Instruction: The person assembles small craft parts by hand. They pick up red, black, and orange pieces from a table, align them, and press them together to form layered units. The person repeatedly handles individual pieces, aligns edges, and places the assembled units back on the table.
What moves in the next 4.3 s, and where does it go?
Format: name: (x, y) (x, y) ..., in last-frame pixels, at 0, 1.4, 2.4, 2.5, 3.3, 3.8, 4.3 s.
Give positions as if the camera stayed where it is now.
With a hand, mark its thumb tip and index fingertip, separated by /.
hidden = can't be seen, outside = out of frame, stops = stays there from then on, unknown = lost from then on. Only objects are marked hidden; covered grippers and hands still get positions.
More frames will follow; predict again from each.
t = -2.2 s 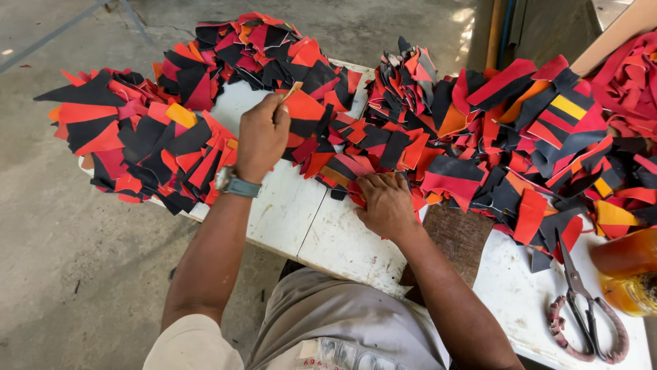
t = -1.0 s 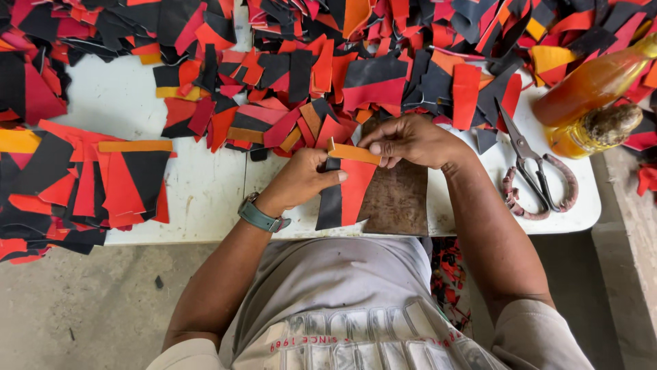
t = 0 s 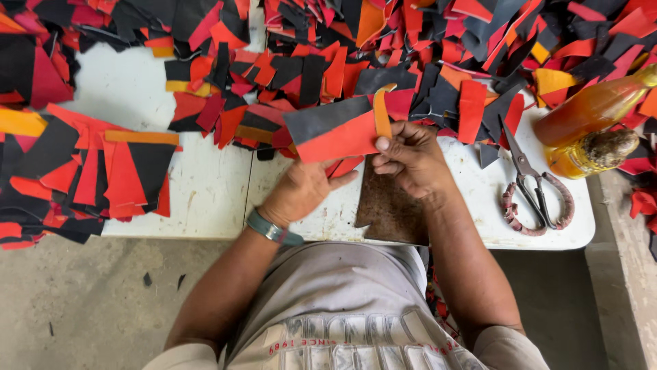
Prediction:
left hand: (303, 146)/(337, 125) (354, 154)/(352, 142) (357, 155)/(354, 149) (356, 151)/(355, 148) (356, 174)/(362, 140) (356, 164)/(355, 145) (350, 145)/(349, 133)
right hand: (384, 140)/(382, 133) (377, 163)/(373, 156) (370, 160)/(371, 158) (366, 159)/(371, 159) (374, 181)/(382, 149) (367, 164)/(371, 143) (362, 156)/(373, 146)

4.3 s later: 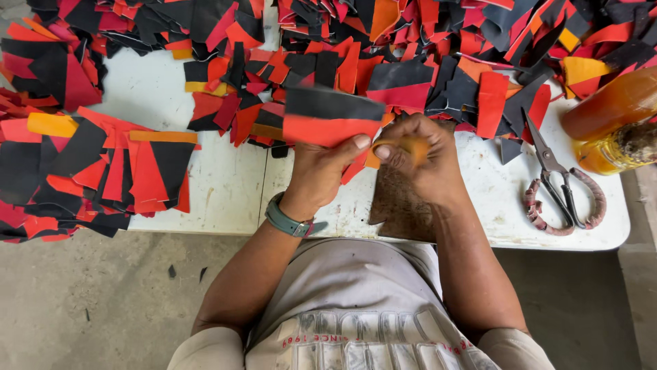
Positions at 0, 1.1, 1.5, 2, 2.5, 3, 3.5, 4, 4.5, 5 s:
red and black leather panel with orange end strip: (341, 121) (340, 122) (346, 126) (347, 165) (373, 169) (374, 176) stops
left hand: (363, 141)/(361, 128) (365, 142)/(363, 135) (359, 150)/(348, 132) (289, 139)/(345, 128) (380, 170)/(385, 153) (381, 166)/(382, 140) (380, 163)/(383, 147) (381, 155)/(380, 152) stops
right hand: (375, 151)/(386, 141) (375, 149)/(380, 129) (386, 158)/(397, 141) (395, 182)/(400, 144) (397, 175)/(401, 146) (397, 165)/(406, 143) (396, 164)/(400, 147) (394, 159)/(396, 155) (403, 146)/(397, 152) (398, 143)/(399, 156)

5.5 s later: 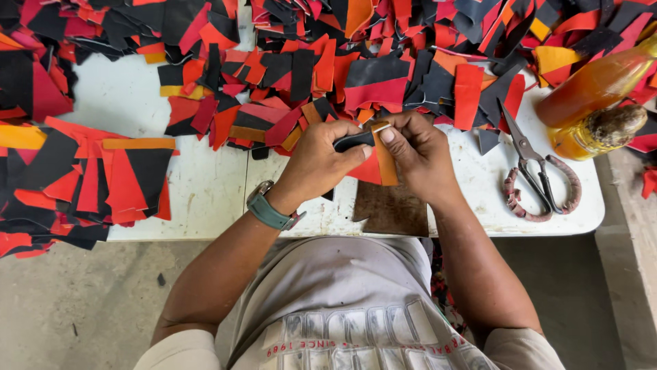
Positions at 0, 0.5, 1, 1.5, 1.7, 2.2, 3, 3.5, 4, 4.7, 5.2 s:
red and black leather panel with orange end strip: (364, 159) (394, 186) (396, 187) (397, 186) (396, 185) (403, 187) (407, 184) (401, 136) (386, 125) (369, 126) (353, 159)
left hand: (366, 150)/(364, 145) (379, 182)/(380, 167) (368, 165)/(363, 140) (373, 165)/(363, 149) (371, 165)/(363, 149) (377, 170)/(367, 154) (407, 175)/(401, 164) (356, 155)/(387, 132) (407, 150)/(407, 136) (390, 157)/(389, 144) (325, 166)/(319, 145)
right hand: (385, 132)/(382, 128) (424, 164)/(435, 155) (429, 199)/(432, 172) (434, 211)/(440, 175) (436, 210)/(437, 171) (442, 204)/(441, 170) (448, 191)/(450, 162) (445, 165)/(444, 148) (430, 154)/(419, 152) (401, 156)/(404, 147) (389, 178)/(394, 159)

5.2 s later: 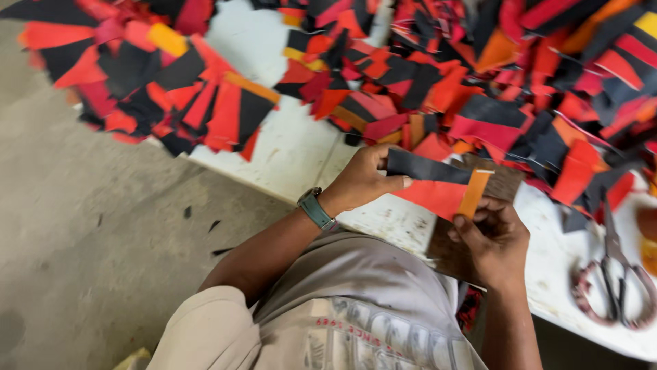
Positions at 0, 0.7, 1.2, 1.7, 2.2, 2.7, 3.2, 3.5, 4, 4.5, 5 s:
red and black leather panel with orange end strip: (436, 185) (244, 114) stops
orange, black and crimson striped leather panel: (365, 113) (365, 113) (365, 113) (354, 96) (342, 76) (402, 164) (411, 201) (409, 205) (418, 210) (461, 212) (473, 221)
left hand: (410, 180)/(411, 159) (238, 117)/(226, 112) (365, 130)/(357, 124) (396, 131)/(388, 114) (355, 46)/(360, 52) (401, 148)/(416, 144) (432, 192)/(439, 170) (420, 191)/(417, 193) (425, 198)/(419, 200) (433, 204)/(442, 188) (448, 204)/(450, 188)
right hand: (460, 217)/(473, 203) (434, 221)/(438, 226) (394, 179)/(405, 146) (389, 177)/(390, 138) (390, 176)/(391, 135) (451, 142)/(410, 153) (451, 194)/(454, 164) (452, 193)/(446, 174) (471, 172)/(453, 176) (506, 222)/(504, 217) (516, 240)/(524, 232)

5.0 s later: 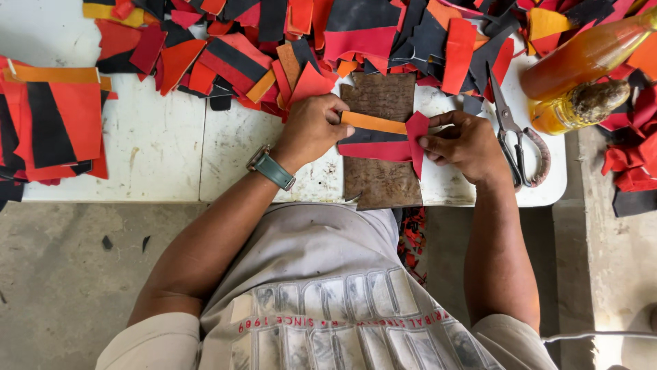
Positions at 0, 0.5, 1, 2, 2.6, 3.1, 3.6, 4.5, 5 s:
orange, black and crimson striped leather panel: (380, 138) (382, 138) (380, 140) (344, 62) (336, 65) (331, 58) (336, 58) (332, 77) (336, 64)
left hand: (351, 129)/(348, 112) (352, 127)/(344, 101) (349, 128)/(336, 93) (382, 85)/(379, 75) (376, 89)/(373, 78) (357, 91)/(357, 75) (358, 120)/(360, 92) (353, 116)/(349, 98) (362, 107)/(362, 84)
right hand: (422, 140)/(429, 129) (423, 141)/(431, 127) (441, 117)/(435, 115) (406, 94)/(407, 83) (401, 97)/(404, 88) (378, 109)/(384, 107) (391, 117)/(391, 108) (364, 121)/(375, 106) (382, 111)/(389, 108)

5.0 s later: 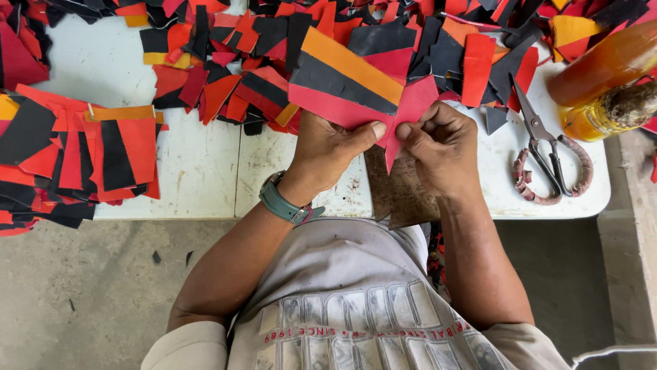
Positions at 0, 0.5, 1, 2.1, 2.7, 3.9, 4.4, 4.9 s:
orange, black and crimson striped leather panel: (354, 87) (357, 88) (373, 105) (396, 153) (398, 153) (392, 145) stops
left hand: (381, 125)/(379, 104) (382, 129)/(381, 107) (399, 139)/(393, 132) (394, 160)/(397, 139) (393, 158)/(402, 140) (394, 162)/(395, 138) (392, 161)/(391, 119) (396, 151)/(385, 125)
right hand: (402, 127)/(409, 124) (392, 129)/(393, 123) (406, 130)/(406, 131) (414, 143)/(412, 141) (419, 148)/(420, 146) (399, 186)/(406, 149) (399, 182)/(407, 147) (404, 186)/(418, 173)

